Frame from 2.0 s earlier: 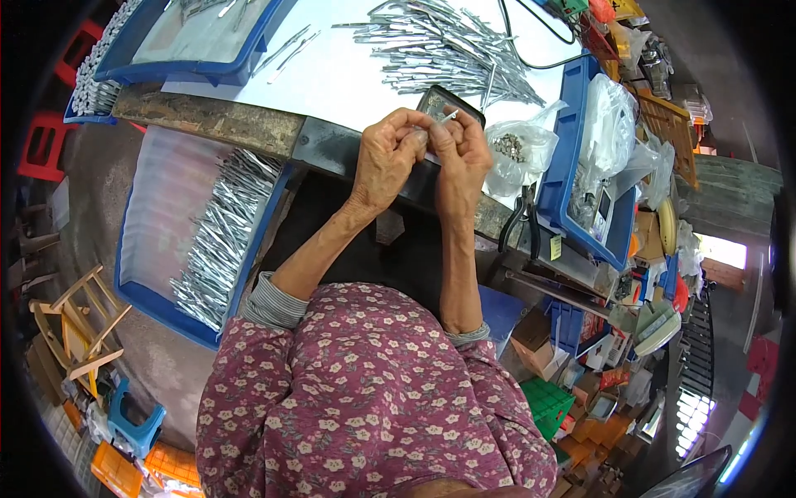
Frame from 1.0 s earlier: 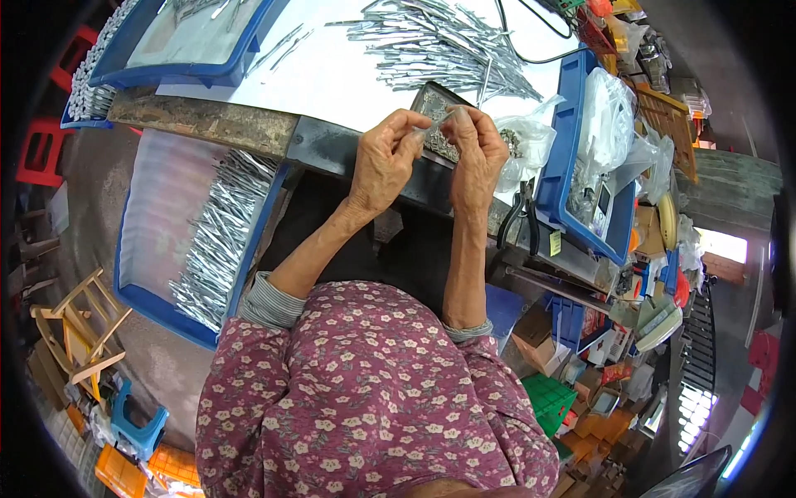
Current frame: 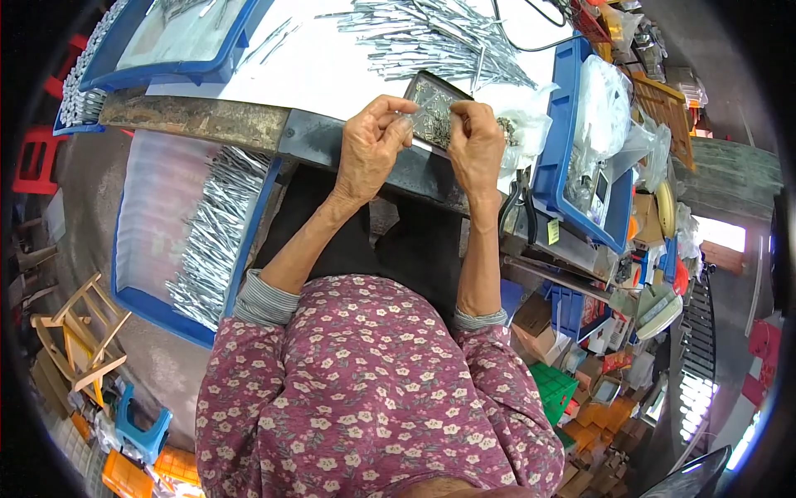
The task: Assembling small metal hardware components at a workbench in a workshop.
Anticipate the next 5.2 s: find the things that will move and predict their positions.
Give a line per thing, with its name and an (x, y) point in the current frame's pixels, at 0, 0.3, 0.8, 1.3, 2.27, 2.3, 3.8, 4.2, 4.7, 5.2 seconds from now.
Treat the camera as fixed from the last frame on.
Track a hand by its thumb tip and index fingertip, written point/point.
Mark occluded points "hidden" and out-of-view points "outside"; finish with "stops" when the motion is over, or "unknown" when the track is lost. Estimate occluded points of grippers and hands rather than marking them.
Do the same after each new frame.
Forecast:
thin silver metal rod: (409, 117) (415, 112) (421, 112) (422, 110) (418, 102) stops
right hand: (457, 115)/(456, 111) (446, 117)/(448, 116) (439, 119)/(448, 119) (441, 121)/(447, 116) (429, 112)/(434, 106) (428, 112)/(434, 105) (422, 108)/(432, 94) (427, 107)/(436, 91) (422, 103)/(428, 91) (431, 98)/(424, 95)

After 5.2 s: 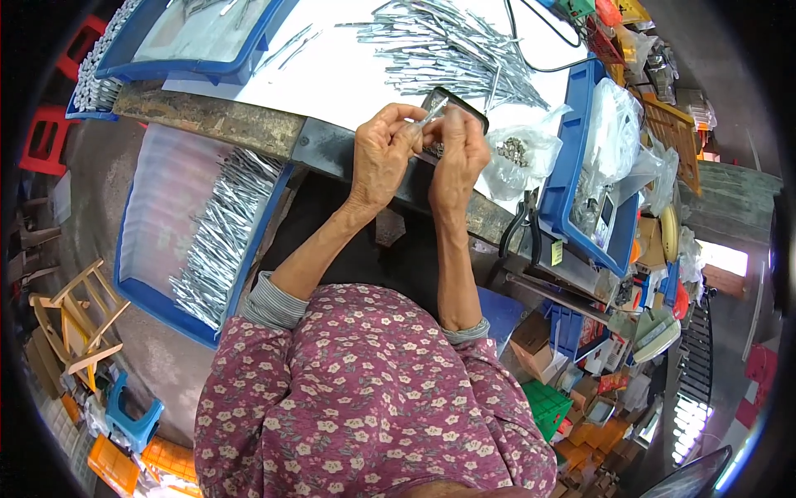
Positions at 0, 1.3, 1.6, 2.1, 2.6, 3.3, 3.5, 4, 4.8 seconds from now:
thin silver metal rod: (432, 113) (429, 124) (366, 73) (356, 26) hidden hidden hidden hidden hidden
thin silver metal rod: hidden hidden hidden hidden hidden (387, 32) (399, 65) (409, 91) (427, 101)
left hand: (421, 124)/(426, 116) (422, 126)/(425, 125) (356, 82)/(361, 78) (335, 37)/(344, 31) (356, 21)/(358, 20) (383, 41)/(380, 36) (392, 69)/(390, 64) (391, 113)/(390, 110) (424, 112)/(419, 104)
right hand: (447, 116)/(441, 112) (446, 112)/(456, 96) (442, 123)/(453, 103) (432, 146)/(443, 125) (427, 143)/(439, 123) (461, 151)/(463, 145) (457, 148)/(460, 144) (448, 142)/(457, 146) (452, 137)/(459, 138)

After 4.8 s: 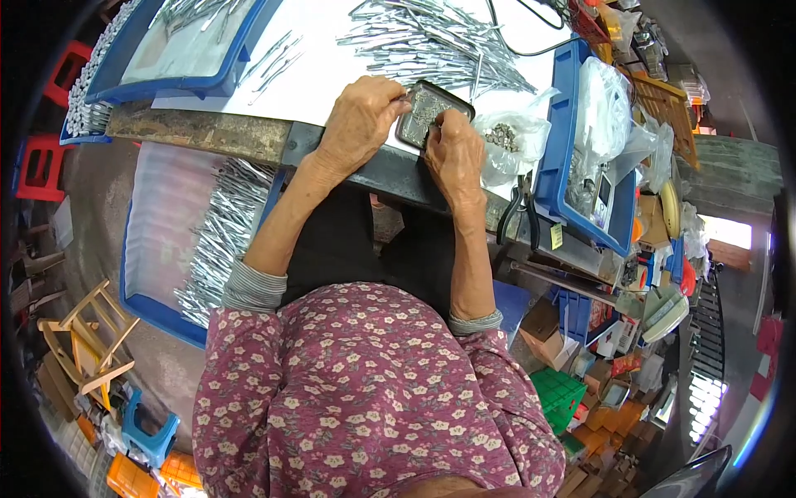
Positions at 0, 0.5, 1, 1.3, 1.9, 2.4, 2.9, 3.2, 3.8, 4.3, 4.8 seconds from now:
thin silver metal rod: (409, 95) (422, 96) (435, 93) (442, 96) (444, 108) (443, 117) (444, 127) (442, 126) (441, 112) stops
left hand: (407, 105)/(402, 98) (416, 110)/(415, 102) (432, 111)/(437, 103) (439, 116)/(445, 109) (432, 127)/(443, 121) (432, 134)/(437, 123) (435, 143)/(438, 136) (434, 139)/(438, 130) (430, 130)/(433, 122) stops
right hand: (439, 128)/(445, 129) (435, 120)/(442, 121) (451, 118)/(446, 122) (454, 121)/(448, 123) (462, 123)/(460, 119) (462, 118)/(460, 114) (463, 109)/(463, 107) (461, 108)/(460, 108) (448, 121)/(448, 116) (448, 122)/(450, 110) (450, 118)/(456, 112)

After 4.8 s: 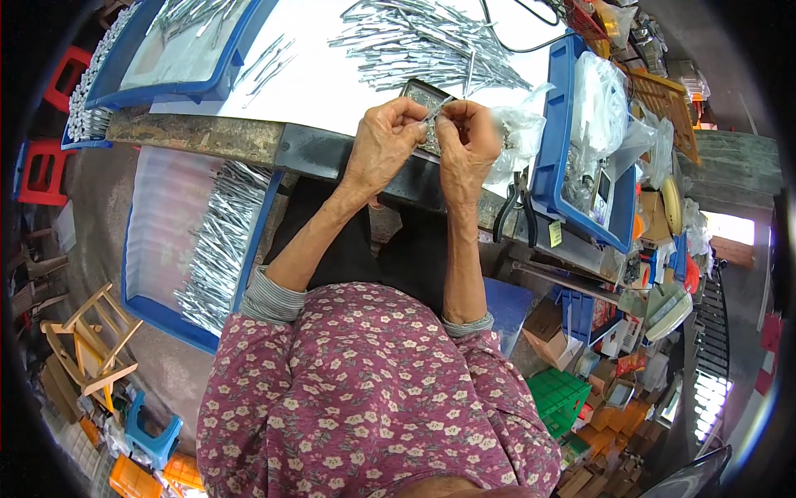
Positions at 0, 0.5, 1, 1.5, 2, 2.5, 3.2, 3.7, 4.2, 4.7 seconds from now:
right hand: (442, 117)/(447, 110) (440, 118)/(446, 112) (441, 117)/(453, 109) (440, 118)/(454, 102) (442, 119)/(456, 104) (442, 120)/(456, 107) (442, 121)/(456, 109) (442, 122)/(457, 108) (449, 119)/(462, 104) (447, 119)/(456, 107)

